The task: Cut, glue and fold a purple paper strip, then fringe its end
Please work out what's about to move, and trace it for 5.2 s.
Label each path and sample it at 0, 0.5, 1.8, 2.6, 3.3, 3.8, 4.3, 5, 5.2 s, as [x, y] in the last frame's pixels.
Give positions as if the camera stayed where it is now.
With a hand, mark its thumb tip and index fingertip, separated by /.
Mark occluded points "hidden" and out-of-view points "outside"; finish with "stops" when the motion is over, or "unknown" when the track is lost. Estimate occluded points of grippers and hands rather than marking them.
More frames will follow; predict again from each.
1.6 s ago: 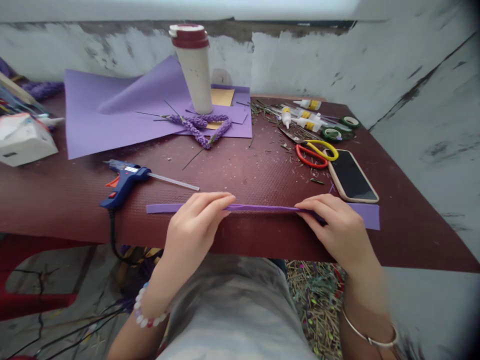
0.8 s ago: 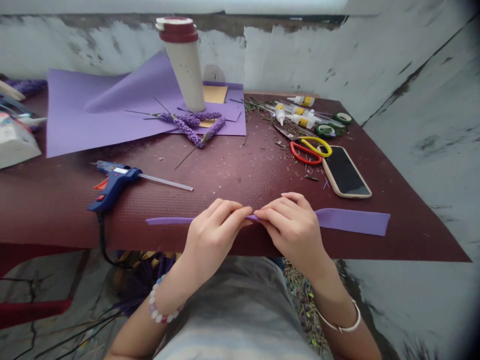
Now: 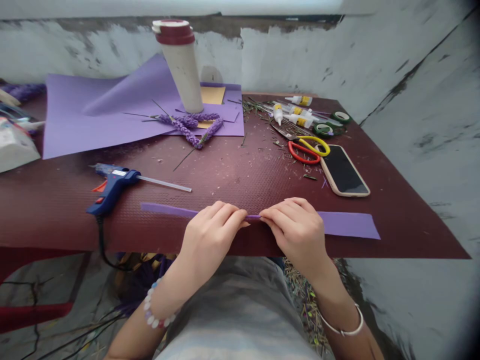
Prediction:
long purple paper strip: [257, 217] [254, 217] [255, 215] [263, 210] [262, 209] [265, 207] [253, 214] [220, 221] [224, 215]
left hand: [245, 218]/[245, 218] [243, 219]/[248, 215] [254, 213]/[252, 220] [238, 210]/[242, 200] [228, 208]/[230, 212] [217, 204]/[219, 206] [252, 212]/[256, 209] [244, 211]/[248, 214] [248, 211]/[248, 208]
right hand: [265, 210]/[261, 219] [265, 211]/[258, 220] [266, 210]/[265, 216] [280, 205]/[279, 214] [273, 207]/[270, 205] [281, 203]/[274, 198] [268, 209]/[260, 208] [266, 212]/[258, 208] [268, 210]/[262, 212]

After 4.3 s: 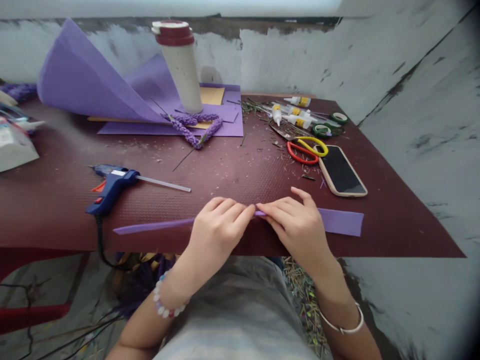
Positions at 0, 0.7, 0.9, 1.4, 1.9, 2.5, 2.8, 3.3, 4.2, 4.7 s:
long purple paper strip: [251, 214] [218, 221] [222, 215] [219, 219] [215, 221] [204, 221] [203, 218] [196, 220] [191, 219] [186, 222]
left hand: [250, 212]/[254, 209] [243, 211]/[246, 214] [247, 211]/[247, 208] [252, 217]/[254, 216] [249, 217]/[250, 219] [246, 218]/[247, 221] [251, 217]/[252, 216] [251, 217]/[252, 221] [244, 213]/[248, 215] [254, 218]/[252, 219]
right hand: [266, 209]/[258, 209] [265, 212]/[257, 208] [266, 210]/[260, 212] [267, 209]/[261, 216] [265, 213]/[263, 217] [265, 213]/[260, 214] [267, 211]/[263, 214] [264, 213]/[264, 219] [274, 214]/[271, 207] [264, 214]/[262, 220]

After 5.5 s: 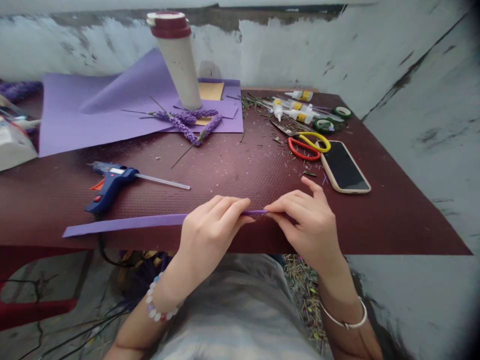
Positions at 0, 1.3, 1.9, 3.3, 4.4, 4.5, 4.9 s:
long purple paper strip: [187, 219] [191, 218] [196, 221] [209, 230] [200, 249] [196, 249] [188, 256]
left hand: [251, 215]/[249, 206] [236, 206]/[237, 209] [239, 209]/[241, 214] [251, 216]/[253, 221] [261, 224]/[265, 223] [264, 226]/[268, 227] [272, 232]/[269, 227]
right hand: [269, 206]/[268, 215] [275, 207]/[302, 165] [266, 207]/[271, 194] [274, 211]/[271, 212] [271, 219]/[278, 221] [271, 220]/[277, 222] [277, 217]/[282, 222]

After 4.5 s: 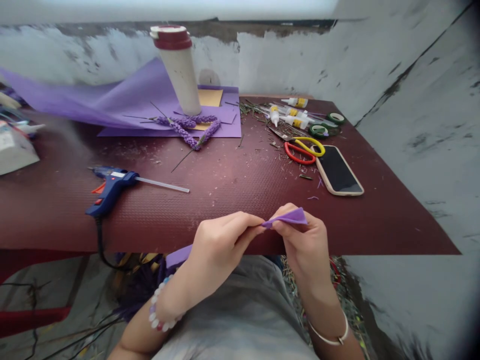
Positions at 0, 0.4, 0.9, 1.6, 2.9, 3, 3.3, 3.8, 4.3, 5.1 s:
long purple paper strip: [195, 250] [187, 256] [185, 260] [184, 260] [207, 213] [198, 201] [219, 185] [210, 206] [207, 206] [206, 208]
left hand: [261, 227]/[265, 228] [269, 233]/[265, 228] [261, 230]/[264, 229] [255, 226]/[261, 228] [211, 222]/[233, 205] [212, 203]/[238, 188] [203, 188]/[219, 181] [256, 214]/[260, 218] [253, 216]/[252, 220] [254, 219]/[253, 222]
right hand: [268, 221]/[274, 224] [273, 218]/[278, 223] [280, 219]/[285, 224] [271, 228]/[277, 228] [310, 204]/[307, 204] [309, 204]/[304, 206] [311, 204]/[309, 204] [280, 222]/[279, 208] [279, 225]/[274, 212] [287, 248]/[282, 191]

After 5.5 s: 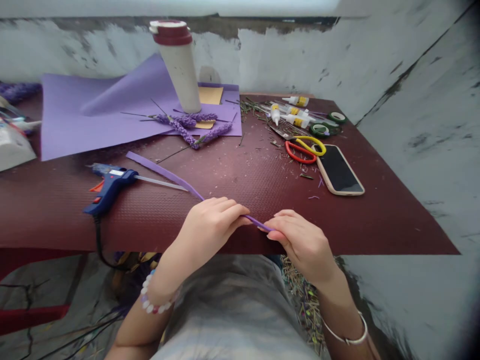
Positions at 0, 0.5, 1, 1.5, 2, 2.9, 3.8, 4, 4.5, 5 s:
left hand: [251, 215]/[246, 215] [249, 217]/[245, 218] [250, 216]/[246, 217] [250, 217]/[247, 218] [252, 219]/[248, 218] [247, 214]/[244, 214] [247, 214]/[246, 213] [247, 215]/[248, 214] [249, 214]/[248, 212] [254, 218]/[256, 214]
right hand: [272, 233]/[260, 234] [275, 264]/[281, 187] [282, 232]/[269, 208] [269, 267]/[270, 201] [272, 235]/[264, 215] [287, 241]/[290, 197] [281, 246]/[298, 185] [278, 232]/[273, 210] [273, 236]/[288, 187] [276, 218]/[271, 222]

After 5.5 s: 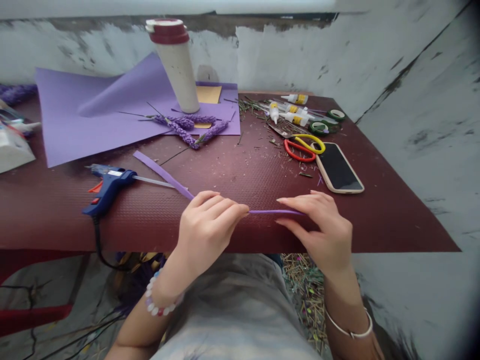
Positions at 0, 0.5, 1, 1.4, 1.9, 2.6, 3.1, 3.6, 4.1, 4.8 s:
long purple paper strip: [206, 207] [205, 212] [206, 216] [206, 219] [205, 223] [213, 214] [228, 214] [245, 216] [261, 216] [261, 207]
left hand: [243, 207]/[248, 215] [253, 219]/[254, 211] [250, 219]/[250, 227] [257, 226]/[257, 227] [254, 230]/[259, 237] [254, 223]/[255, 221] [251, 219]/[256, 219] [247, 215]/[257, 215] [245, 214]/[248, 212] [227, 201]/[224, 211]
right hand: [278, 215]/[280, 203] [279, 217]/[282, 220] [265, 230]/[276, 202] [265, 227]/[268, 228] [263, 230]/[270, 240] [273, 221]/[270, 227] [275, 219]/[262, 214] [279, 215]/[267, 219] [280, 211]/[275, 215] [285, 207]/[286, 213]

